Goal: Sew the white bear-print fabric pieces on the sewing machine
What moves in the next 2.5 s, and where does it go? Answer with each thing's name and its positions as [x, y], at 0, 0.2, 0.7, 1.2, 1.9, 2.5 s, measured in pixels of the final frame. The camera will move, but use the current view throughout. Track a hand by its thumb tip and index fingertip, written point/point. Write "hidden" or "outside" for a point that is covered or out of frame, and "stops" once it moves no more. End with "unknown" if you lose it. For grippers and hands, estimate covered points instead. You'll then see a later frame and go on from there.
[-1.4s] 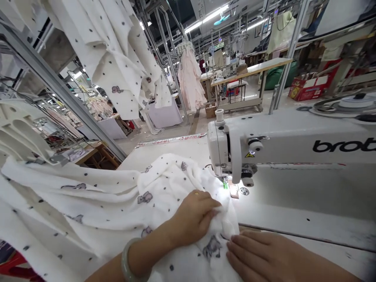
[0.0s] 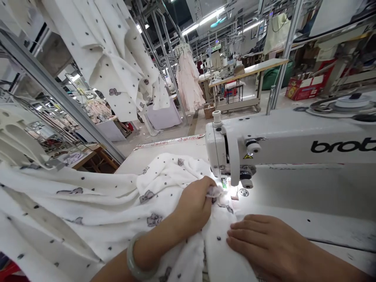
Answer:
left hand: [206, 200]/[217, 195] [217, 196]/[221, 192] [211, 208]/[220, 204] [212, 218]/[225, 212] [218, 209]/[223, 205] [220, 213]/[229, 203]
right hand: [247, 250]/[225, 245] [241, 241]/[228, 243] [228, 216]/[226, 220] [241, 236]/[238, 242] [241, 220]/[235, 228] [241, 220]/[235, 231]

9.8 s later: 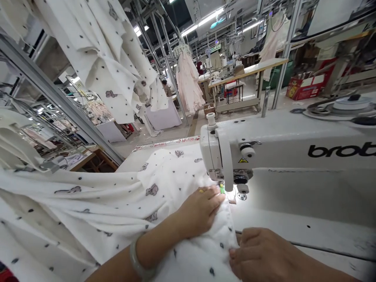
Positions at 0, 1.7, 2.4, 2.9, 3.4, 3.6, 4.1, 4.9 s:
left hand: [218, 207]/[227, 201] [214, 198]/[216, 197] [203, 202]/[217, 195] [207, 196]/[217, 191] [210, 208]/[211, 212] [211, 198]/[203, 206] [223, 217]/[220, 206] [218, 226]/[228, 216]

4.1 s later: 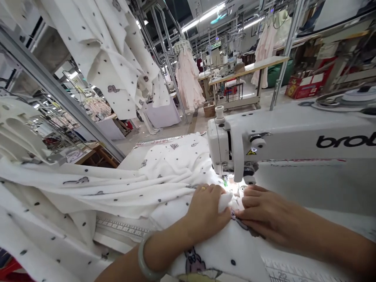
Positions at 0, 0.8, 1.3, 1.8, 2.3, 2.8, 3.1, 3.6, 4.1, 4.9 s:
white bear-print garment: [164, 192] [164, 192] [162, 185] [163, 183] stops
left hand: [227, 210]/[224, 199] [223, 218]/[232, 208] [220, 204]/[228, 201] [219, 200]/[227, 196] [213, 195]/[218, 195] [224, 211]/[222, 207] [207, 205]/[221, 195] [225, 216]/[223, 213] [222, 208]/[224, 205] [227, 213]/[229, 213]
right hand: [239, 220]/[248, 230] [241, 218]/[252, 230] [239, 202]/[226, 198] [238, 214]/[233, 215] [240, 222]/[232, 224] [242, 237]/[233, 243] [243, 236]/[235, 242] [242, 237]/[239, 245] [242, 220]/[242, 226] [240, 217]/[240, 223]

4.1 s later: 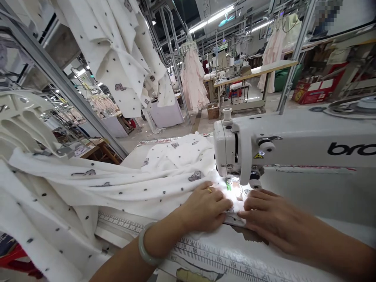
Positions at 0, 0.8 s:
left hand: [225, 211]/[227, 208] [229, 216]/[231, 216]

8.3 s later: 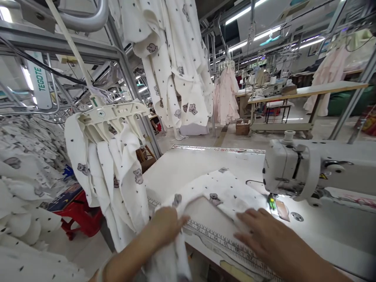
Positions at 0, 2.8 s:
white bear-print garment: [170, 215] [217, 202]
left hand: [188, 213]/[176, 224] [258, 216]/[279, 220]
right hand: [238, 224]/[234, 214] [295, 230]/[281, 215]

